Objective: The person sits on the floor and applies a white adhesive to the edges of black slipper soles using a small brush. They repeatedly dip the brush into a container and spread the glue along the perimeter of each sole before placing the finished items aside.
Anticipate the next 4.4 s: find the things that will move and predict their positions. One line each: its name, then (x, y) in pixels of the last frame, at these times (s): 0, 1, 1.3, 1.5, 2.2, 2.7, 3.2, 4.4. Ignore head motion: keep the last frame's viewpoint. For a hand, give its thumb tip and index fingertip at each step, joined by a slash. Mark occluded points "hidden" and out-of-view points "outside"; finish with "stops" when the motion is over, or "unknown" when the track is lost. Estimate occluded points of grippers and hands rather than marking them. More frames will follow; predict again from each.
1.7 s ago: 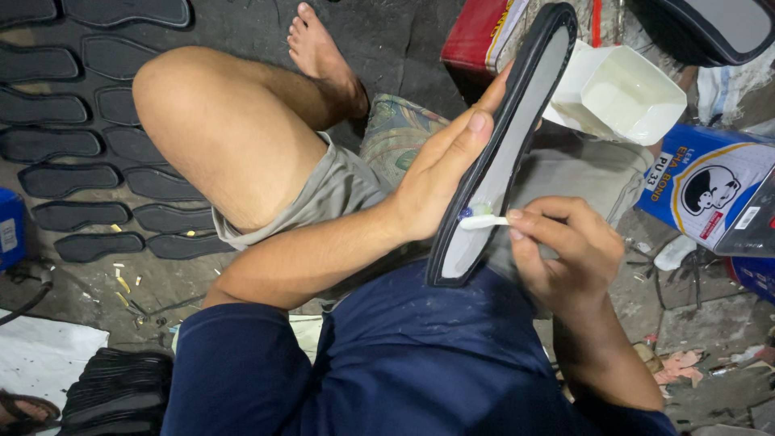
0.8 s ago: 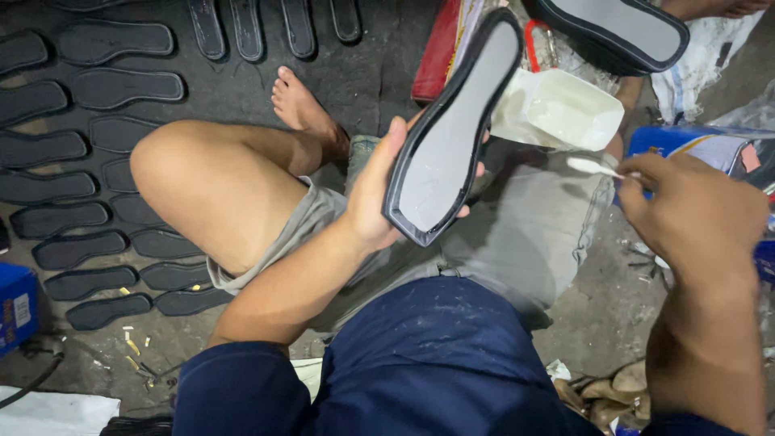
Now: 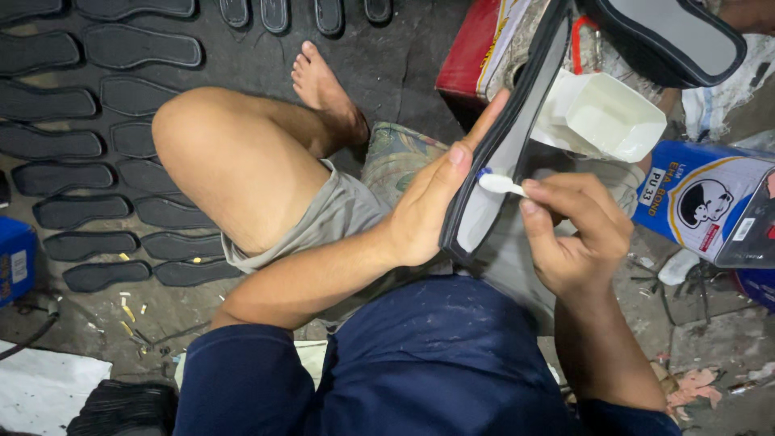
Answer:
black slipper sole with grey centre: (511, 131) (495, 148) (497, 167) (496, 172) (501, 176) (520, 179) (447, 149) (455, 179)
white toothbrush: (518, 189) (491, 229) (491, 225) (489, 227) (656, 244) (730, 227) (576, 182) (483, 177)
left hand: (463, 147)/(500, 106) (451, 138)/(494, 104) (457, 140)/(502, 118) (457, 141)/(507, 119) (456, 130)/(523, 126) (410, 82)/(515, 118) (338, 106)/(425, 45) (388, 155)/(463, 98)
right hand: (530, 195)/(536, 184) (504, 225)/(507, 221) (505, 219)/(508, 219) (502, 219)/(505, 217) (594, 241)/(640, 189) (605, 224)/(732, 147) (557, 206)/(605, 163) (496, 178)/(497, 171)

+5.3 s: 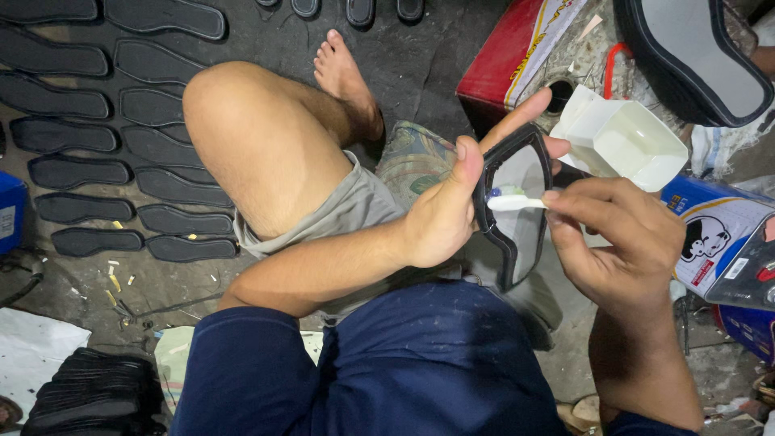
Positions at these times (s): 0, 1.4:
black slipper sole with grey centre: (516, 208) outside
white toothbrush: (535, 202) outside
left hand: (459, 141)/(532, 109) (530, 13)/outside
right hand: (557, 211)/(559, 199) outside

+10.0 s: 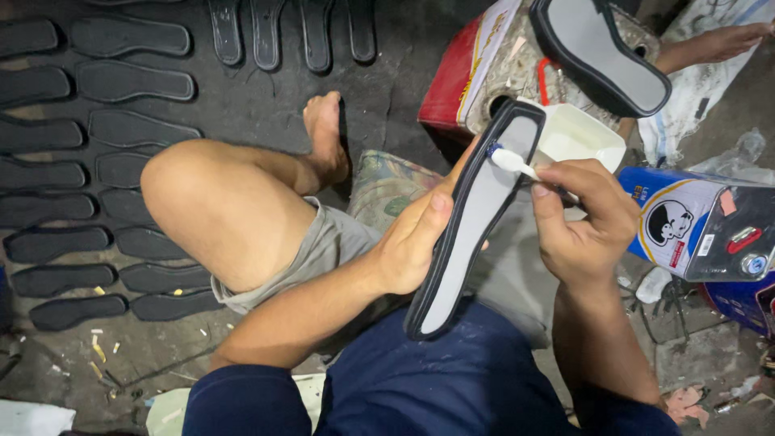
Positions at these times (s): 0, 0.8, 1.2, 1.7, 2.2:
white toothbrush: (528, 171) (502, 201) (496, 219) (518, 240) (597, 148)
black slipper sole with grey centre: (476, 218) (471, 213) (471, 208) (458, 187) (450, 131)
left hand: (440, 197)/(481, 157) (435, 194)/(473, 146) (434, 194)/(467, 144) (412, 157)/(473, 155) (405, 121)/(454, 107)
right hand: (541, 182)/(547, 175) (522, 206)/(520, 192) (513, 220)/(512, 211) (547, 230)/(545, 222) (617, 168)/(616, 162)

